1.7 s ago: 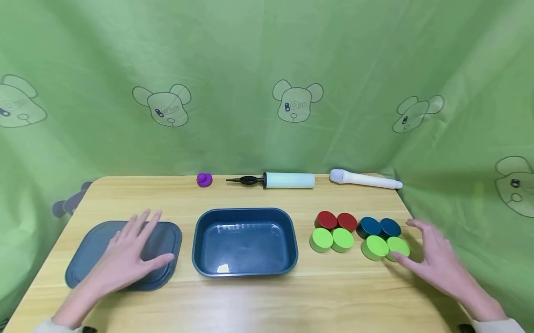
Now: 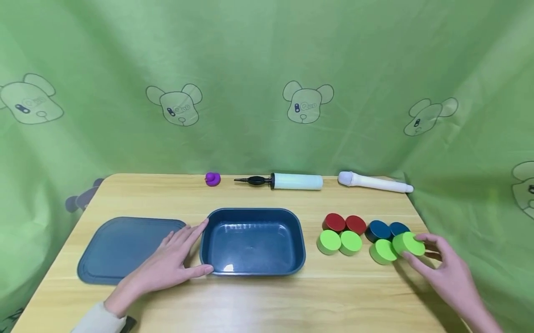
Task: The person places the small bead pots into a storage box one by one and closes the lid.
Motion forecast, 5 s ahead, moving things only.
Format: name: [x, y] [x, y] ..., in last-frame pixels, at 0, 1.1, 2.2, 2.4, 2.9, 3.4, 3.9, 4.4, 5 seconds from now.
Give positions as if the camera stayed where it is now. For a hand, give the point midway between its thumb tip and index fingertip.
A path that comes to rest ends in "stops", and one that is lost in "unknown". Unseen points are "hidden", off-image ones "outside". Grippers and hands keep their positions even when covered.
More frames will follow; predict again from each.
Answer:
green bead pot: [409, 244] [342, 234] [277, 227] [266, 228] [247, 231] [236, 232] [224, 227] stops
right hand: [419, 244] [353, 234] [290, 228] [279, 228] [259, 231] [248, 232] [242, 231] [243, 230] [286, 220]

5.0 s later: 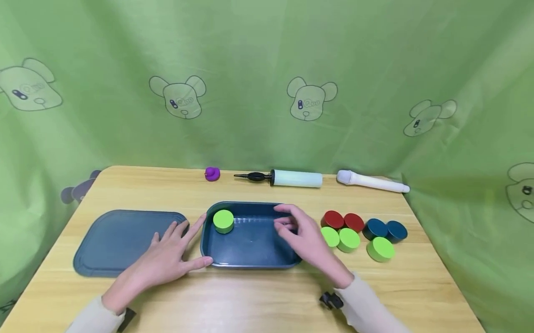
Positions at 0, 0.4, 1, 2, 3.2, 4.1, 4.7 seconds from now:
green bead pot: [380, 249] [380, 249] [380, 249] [382, 248] [380, 241] [340, 221] [310, 212]
right hand: [287, 216] [340, 214] [384, 224] [391, 247] [389, 240] [351, 221] [322, 212]

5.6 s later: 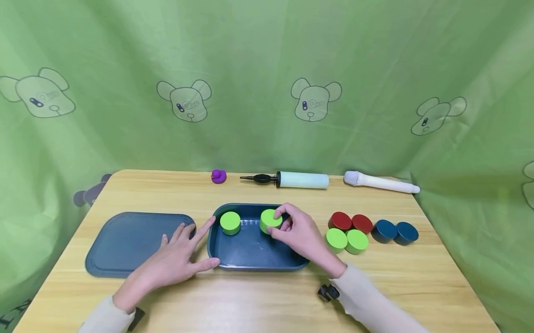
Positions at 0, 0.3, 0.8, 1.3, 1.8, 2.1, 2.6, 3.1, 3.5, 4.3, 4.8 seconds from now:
green bead pot: [271, 221] [262, 222] [258, 224] stops
right hand: [284, 223] [275, 225] [271, 228] [271, 227] [275, 223] [281, 220] [292, 219] [310, 217] [335, 219] [366, 237] [367, 241]

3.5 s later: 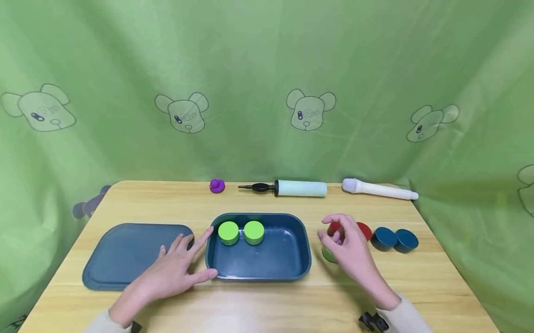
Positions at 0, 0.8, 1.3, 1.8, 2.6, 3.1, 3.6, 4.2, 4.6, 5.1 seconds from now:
green bead pot: [355, 249] [355, 249] [357, 250] [357, 249] [359, 249] [360, 244] [345, 233] [315, 224] [294, 224] [278, 231]
right hand: [333, 227] [365, 245] [366, 248] [365, 249] [369, 246] [371, 239] [358, 233] [328, 226] [307, 227] [291, 233]

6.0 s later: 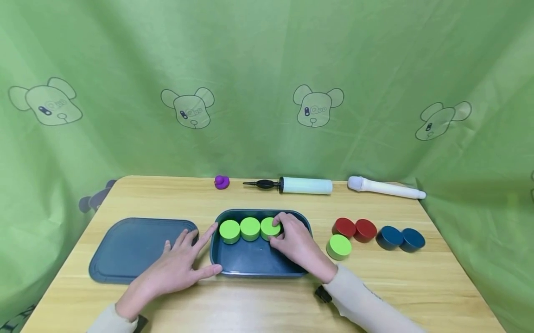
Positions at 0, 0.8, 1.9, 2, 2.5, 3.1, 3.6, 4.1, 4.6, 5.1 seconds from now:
green bead pot: [339, 247] [339, 247] [339, 247] [339, 247] [341, 247] [337, 248] [333, 234] [310, 221] [296, 225] [291, 230]
right hand: [285, 232] [298, 226] [345, 234] [348, 237] [351, 247] [349, 247] [347, 233] [324, 221] [310, 225] [305, 233]

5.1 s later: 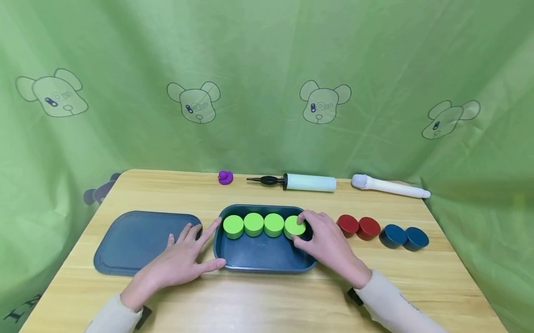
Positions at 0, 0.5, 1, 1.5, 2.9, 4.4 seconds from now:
right hand: [308, 230] [307, 232] [307, 230] [312, 226] [380, 218] [423, 236]

